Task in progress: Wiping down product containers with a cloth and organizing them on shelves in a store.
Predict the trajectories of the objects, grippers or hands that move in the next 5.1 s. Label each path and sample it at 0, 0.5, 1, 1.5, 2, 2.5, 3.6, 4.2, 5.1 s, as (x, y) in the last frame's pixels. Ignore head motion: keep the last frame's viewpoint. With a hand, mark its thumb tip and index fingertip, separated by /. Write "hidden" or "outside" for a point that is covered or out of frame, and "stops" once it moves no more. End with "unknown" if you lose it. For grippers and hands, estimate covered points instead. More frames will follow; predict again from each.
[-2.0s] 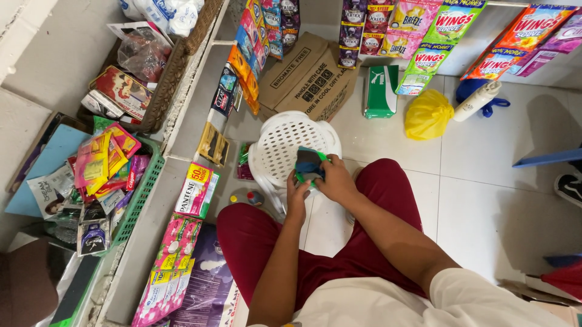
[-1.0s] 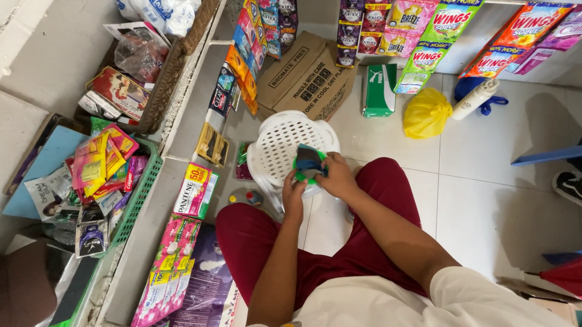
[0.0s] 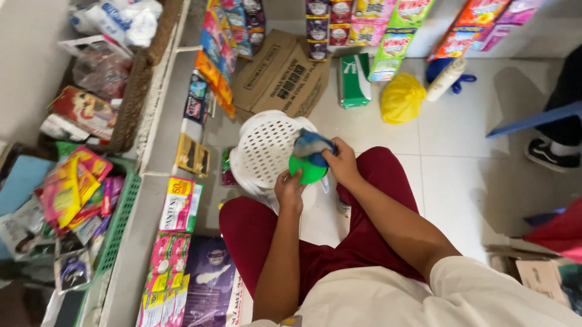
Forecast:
green-lidded Smart tub: (308, 167) (334, 172) (309, 148) (254, 157) (264, 165) (261, 163) (262, 159) (268, 162) (275, 161)
blue and grey cloth: (313, 146) (350, 148) (337, 155) (285, 154) (285, 154) (285, 154) (289, 140) (279, 151) (286, 154)
left hand: (300, 168)/(291, 170) (317, 168)/(316, 168) (295, 155)/(298, 156) (246, 170)/(249, 171) (254, 178)/(253, 183) (255, 177)/(255, 180) (258, 167)/(251, 175) (265, 168)/(258, 172) (270, 169)/(259, 169)
right hand: (322, 151)/(326, 151) (357, 146)/(358, 153) (341, 164)/(348, 165) (302, 111)/(302, 100) unknown

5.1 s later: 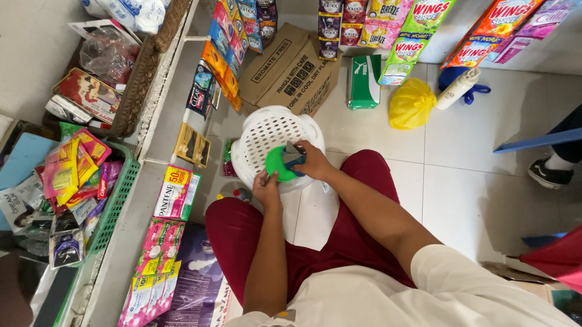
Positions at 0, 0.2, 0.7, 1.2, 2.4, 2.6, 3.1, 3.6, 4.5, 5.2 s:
green-lidded Smart tub: (283, 163) (286, 163) (284, 164) (284, 164) (284, 163) (284, 164) (288, 162) (295, 166) stops
blue and grey cloth: (295, 158) (298, 161) (297, 160) (297, 159) (296, 157) (295, 157) (296, 156) (301, 147) (308, 143) (302, 150)
left hand: (277, 171)/(266, 169) (278, 172)/(268, 164) (277, 173)/(268, 166) (278, 173)/(268, 166) (278, 173)/(267, 166) (278, 172)/(267, 166) (282, 173)/(271, 166) (291, 174)/(282, 164) (291, 172)/(283, 163) (300, 178)/(285, 170)
right hand: (290, 168)/(294, 143) (294, 167)/(300, 148) (294, 169)/(301, 151) (294, 168)/(302, 151) (296, 168)/(301, 150) (296, 168)/(302, 150) (293, 166)/(299, 149) (293, 155)/(305, 145) (301, 147)/(312, 139) (295, 159)/(301, 144)

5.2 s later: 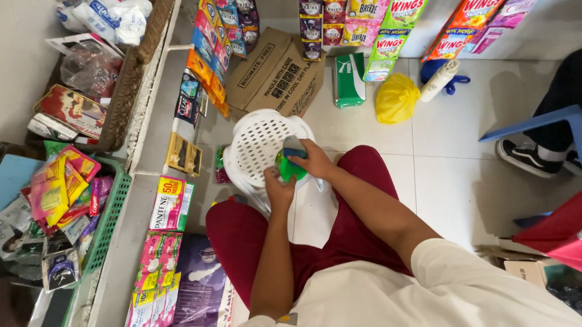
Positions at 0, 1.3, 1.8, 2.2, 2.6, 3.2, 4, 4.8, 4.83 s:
green-lidded Smart tub: (290, 165) (176, 255) (178, 278) outside hidden hidden hidden hidden hidden
blue and grey cloth: (294, 149) (225, 233) outside stops
left hand: (295, 178)/(279, 172) (181, 270)/(188, 264) (178, 281)/(178, 276) outside unknown
right hand: (288, 159)/(293, 144) (240, 189)/(238, 158) (207, 268)/(179, 246) outside unknown

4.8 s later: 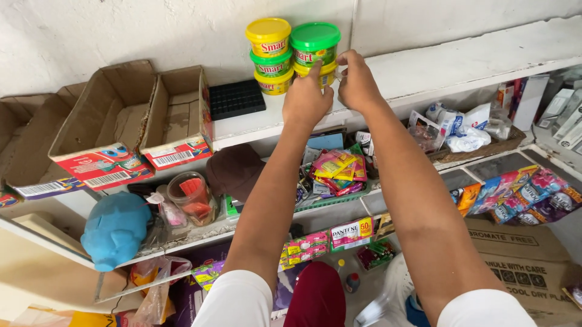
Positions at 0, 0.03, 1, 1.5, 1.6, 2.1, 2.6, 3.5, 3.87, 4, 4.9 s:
blue and grey cloth: (416, 311) (416, 311) (444, 323) outside outside outside outside outside outside outside outside
white perforated plastic stool: (404, 291) (404, 291) (459, 310) outside outside outside outside outside outside outside outside
clear bottle with yellow cap: (342, 268) (342, 268) (342, 268) (342, 268) (342, 268) (342, 268) (342, 268) (342, 268) (390, 259) (402, 256) hidden
right hand: (349, 81)/(341, 61) (349, 80)/(341, 61) (451, 320)/(461, 305) outside outside outside outside outside outside outside outside

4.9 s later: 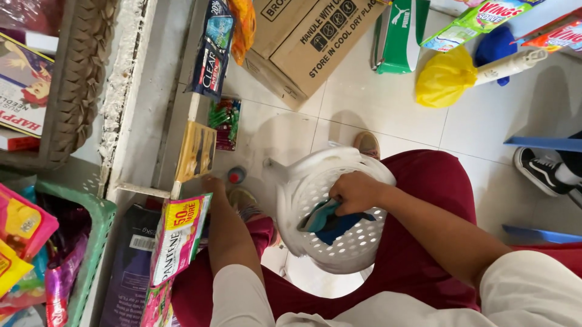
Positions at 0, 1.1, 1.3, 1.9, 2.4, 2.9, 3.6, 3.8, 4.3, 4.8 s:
blue and grey cloth: (333, 221) (331, 220) (330, 219) (333, 218) (332, 224) (340, 211) (385, 179) (378, 172) (374, 176) (370, 174)
white perforated plastic stool: (335, 210) (334, 209) (334, 206) (337, 200) (368, 230) (409, 253) (413, 278) (435, 293) stops
clear bottle with yellow cap: hidden hidden (217, 177) (217, 170) (242, 161) (292, 142) (344, 191) (344, 198) (367, 208) (384, 216)
dark bottle with red cap: (236, 175) (234, 173) (235, 174) (238, 178) (256, 180) (287, 180) (321, 222) (324, 226) (340, 234) (344, 239)
clear bottle with red cap: hidden hidden hidden hidden hidden (253, 151) (295, 188) (296, 191) (311, 195) (314, 197)
left hand: (215, 171)/(209, 171) (235, 173)/(219, 173) (229, 175)/(221, 175) (227, 176)/(225, 182) (247, 166)/(243, 171) (275, 156)/(265, 159) (318, 193)/(314, 185) (320, 196)/(314, 191) (336, 203)/(333, 194) (341, 205)/(349, 192)
right hand: (337, 215)/(347, 204) (335, 214)/(346, 203) (335, 213)/(346, 201) (338, 213)/(349, 202) (341, 218)/(343, 208) (353, 215)/(354, 203) (387, 179)/(386, 177) (385, 174)/(393, 177) (377, 181)/(391, 184) (375, 181)/(388, 183)

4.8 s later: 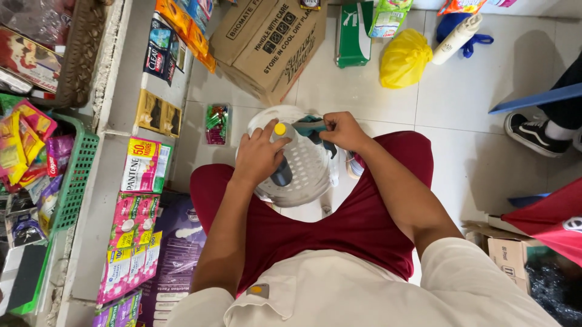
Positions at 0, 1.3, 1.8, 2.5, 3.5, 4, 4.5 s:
blue and grey cloth: (314, 130) (315, 131) (316, 130) (328, 125) (328, 124) (298, 177) (297, 180)
left hand: (281, 151)/(287, 141) (289, 161)/(281, 149) (289, 161)/(277, 151) (297, 167)/(282, 145) (300, 166)/(289, 148) (295, 174)/(290, 168) (286, 167)/(276, 174)
right hand: (320, 135)/(331, 134) (319, 136)/(331, 134) (323, 134)/(332, 134) (338, 132)/(347, 132) (339, 129)/(350, 130) (313, 181)/(310, 164) (288, 203)/(295, 168)

